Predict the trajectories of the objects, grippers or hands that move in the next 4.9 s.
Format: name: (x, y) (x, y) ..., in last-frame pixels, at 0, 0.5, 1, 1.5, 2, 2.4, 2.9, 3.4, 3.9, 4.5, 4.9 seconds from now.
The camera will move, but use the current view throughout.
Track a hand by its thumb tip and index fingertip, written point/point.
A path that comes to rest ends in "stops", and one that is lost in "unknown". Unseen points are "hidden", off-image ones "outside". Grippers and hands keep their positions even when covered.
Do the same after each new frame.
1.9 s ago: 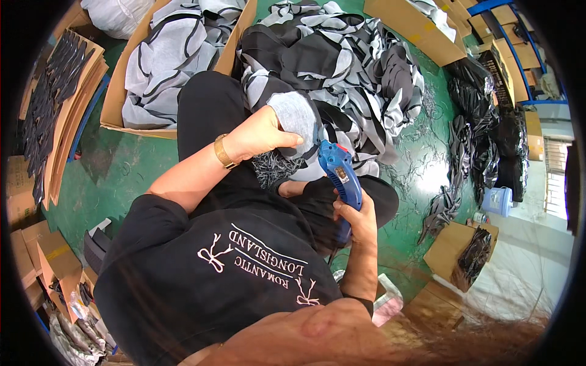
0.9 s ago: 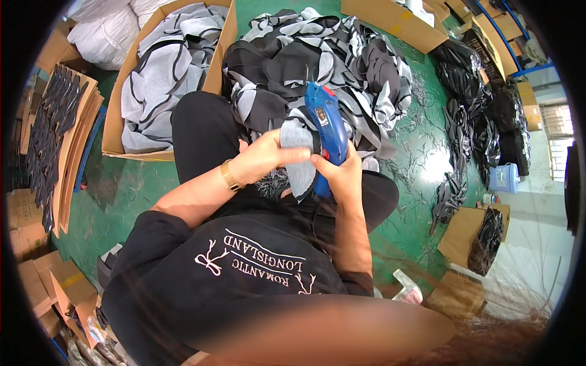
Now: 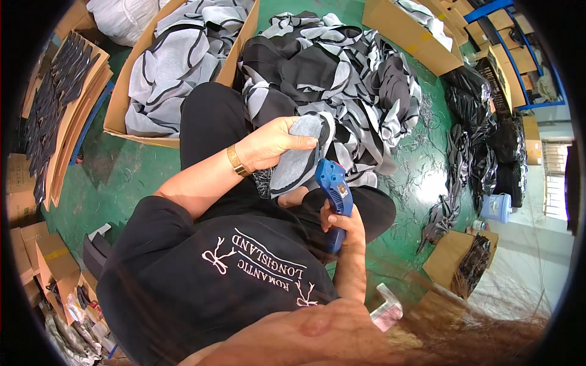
blue electric scissors: (336, 190) (343, 173) (339, 189) (338, 184) (341, 180) (340, 187) (336, 186) (339, 184) (341, 186) (352, 141) (337, 141)
grey fabric piece with black trim: (299, 154) (306, 152) (303, 143) (305, 143) (304, 139) (303, 151) (303, 143) (302, 141) (301, 150) (309, 160) (302, 181)
left hand: (315, 141)/(324, 133) (318, 149)/(327, 138) (312, 128)/(317, 121) (314, 137)/(317, 126) (311, 146)/(315, 136) (309, 129)/(313, 126) (311, 132)/(312, 124) (309, 144)/(312, 134) (303, 154)/(312, 145) (306, 168)/(322, 153) (307, 121)/(324, 133)
right hand: (332, 220)/(327, 209) (340, 205)/(330, 195) (330, 215)/(336, 202) (331, 212)/(336, 200) (331, 210)/(335, 198) (331, 213)/(337, 200) (329, 212)/(335, 203) (333, 213)/(336, 201) (338, 215)/(338, 203) (334, 172)/(340, 164) (320, 177)/(332, 157)

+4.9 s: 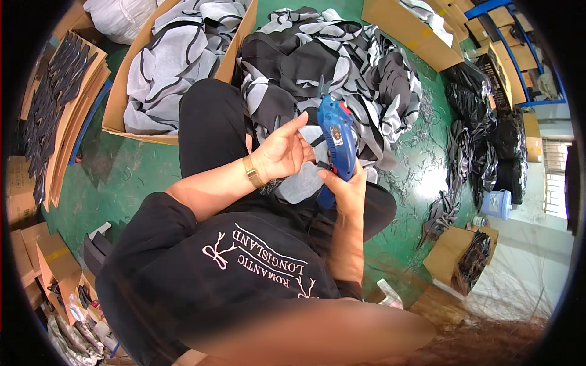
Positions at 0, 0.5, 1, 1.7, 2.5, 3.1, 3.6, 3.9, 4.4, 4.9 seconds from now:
blue electric scissors: (337, 137) (350, 167) (342, 173) (346, 178) (337, 127) (336, 191) (338, 182) (340, 173) (354, 128) (346, 163)
grey fabric piece with black trim: (302, 178) (296, 115) (299, 114) (302, 124) (309, 152) (310, 143) (311, 129) (315, 131) (319, 146) (304, 148)
left hand: (307, 117)/(325, 129) (311, 115)/(314, 108) (314, 125)/(317, 114) (304, 137)/(316, 127) (318, 161)/(328, 152) (314, 135)/(323, 129) (314, 140)/(324, 132) (314, 145)/(324, 137) (320, 166)/(330, 159) (304, 129)/(309, 131)
right hand: (320, 173)/(332, 153) (338, 195)/(343, 182) (333, 203)/(336, 191) (341, 209)/(342, 195) (322, 161)/(335, 152) (333, 220)/(329, 210) (335, 215)/(328, 204) (336, 207)/(328, 196) (337, 162)/(345, 151) (336, 191)/(340, 179)

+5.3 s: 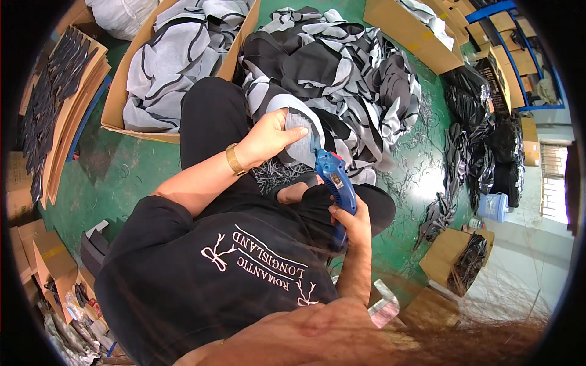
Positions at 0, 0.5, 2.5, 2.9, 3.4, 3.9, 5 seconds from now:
blue electric scissors: (342, 171) (335, 179) (371, 133) (380, 150) (373, 134) (378, 153) (334, 140)
grey fabric piece with black trim: (300, 135) (298, 149) hidden hidden hidden hidden hidden
grey fabric piece with black trim: hidden hidden (224, 75) (289, 82) (311, 155) (318, 167) (301, 135)
left hand: (306, 129)/(309, 122) (303, 144)/(303, 140) (238, 90)/(232, 88) (285, 88)/(286, 73) (323, 122)/(306, 115) (282, 136)/(310, 150) (312, 146)/(317, 142)

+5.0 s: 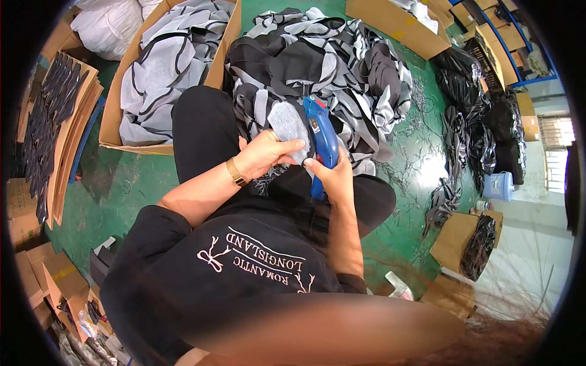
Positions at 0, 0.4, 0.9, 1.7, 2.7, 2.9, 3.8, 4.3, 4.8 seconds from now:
blue electric scissors: (322, 133) (326, 167) (325, 167) (331, 167) (336, 167) (329, 176) (333, 129) (330, 123) (329, 171)
grey fabric piece with black trim: (289, 131) (275, 112) (274, 112) (282, 120) (288, 126) (289, 125) (292, 136) (293, 152) (281, 141)
left hand: (301, 140)/(306, 136) (290, 117)/(292, 111) (293, 123)/(295, 119) (293, 136)/(297, 130) (295, 123)/(299, 114) (295, 126)/(299, 117) (297, 151)/(306, 130) (312, 141)/(318, 130) (293, 111)/(303, 106)
right hand: (308, 162)/(320, 153) (322, 196)/(325, 182) (320, 196)/(323, 187) (328, 197)/(328, 184) (331, 196)/(331, 184) (326, 205)/(326, 194) (326, 162)/(330, 152) (321, 155)/(327, 143) (327, 200)/(321, 189)

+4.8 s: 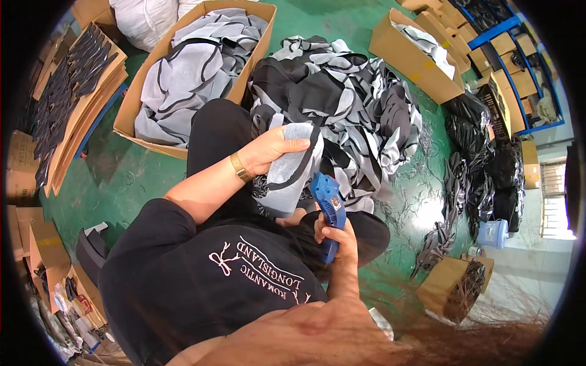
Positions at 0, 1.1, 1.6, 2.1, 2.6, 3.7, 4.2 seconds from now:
grey fabric piece with black trim: (291, 168) (301, 166) (297, 168) (303, 169) (299, 163) (297, 160) (293, 170)
left hand: (308, 142)/(317, 139) (310, 150)/(318, 146) (312, 158)/(322, 141) (314, 171)/(326, 147) (308, 146)/(314, 146) (304, 164)/(307, 157) (286, 176)/(298, 174)
right hand: (325, 231)/(321, 219) (334, 230)/(327, 218) (324, 237)/(319, 225) (328, 228)/(321, 217) (328, 228)/(333, 217) (329, 229)/(330, 218) (327, 227)/(327, 214)

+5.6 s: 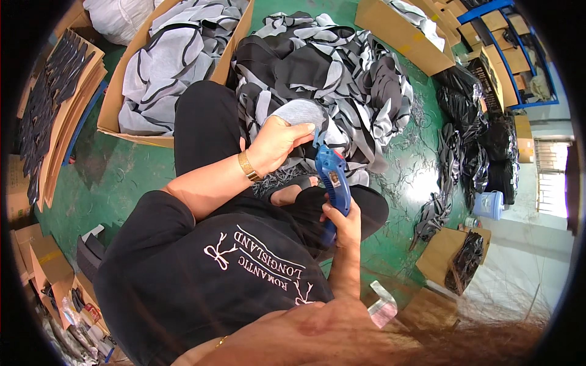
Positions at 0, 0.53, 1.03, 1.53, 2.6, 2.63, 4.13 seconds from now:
blue electric scissors: (333, 178) (337, 174) (343, 175) (345, 137) (331, 194) (331, 193) (339, 175)
grey fabric piece with black trim: (300, 119) (299, 122) (302, 131) (310, 149) (308, 150) (308, 150) (303, 151)
left hand: (312, 125)/(316, 113) (310, 130)/(317, 120) (301, 140)/(316, 135) (307, 164)/(319, 153) (311, 145)/(322, 139) (312, 145)/(323, 140) (304, 138)/(308, 136)
right hand: (327, 206)/(329, 195) (329, 204)/(331, 192) (338, 208)/(338, 195) (329, 167)/(339, 158) (328, 223)/(322, 212) (328, 223)/(321, 212) (330, 202)/(332, 192)

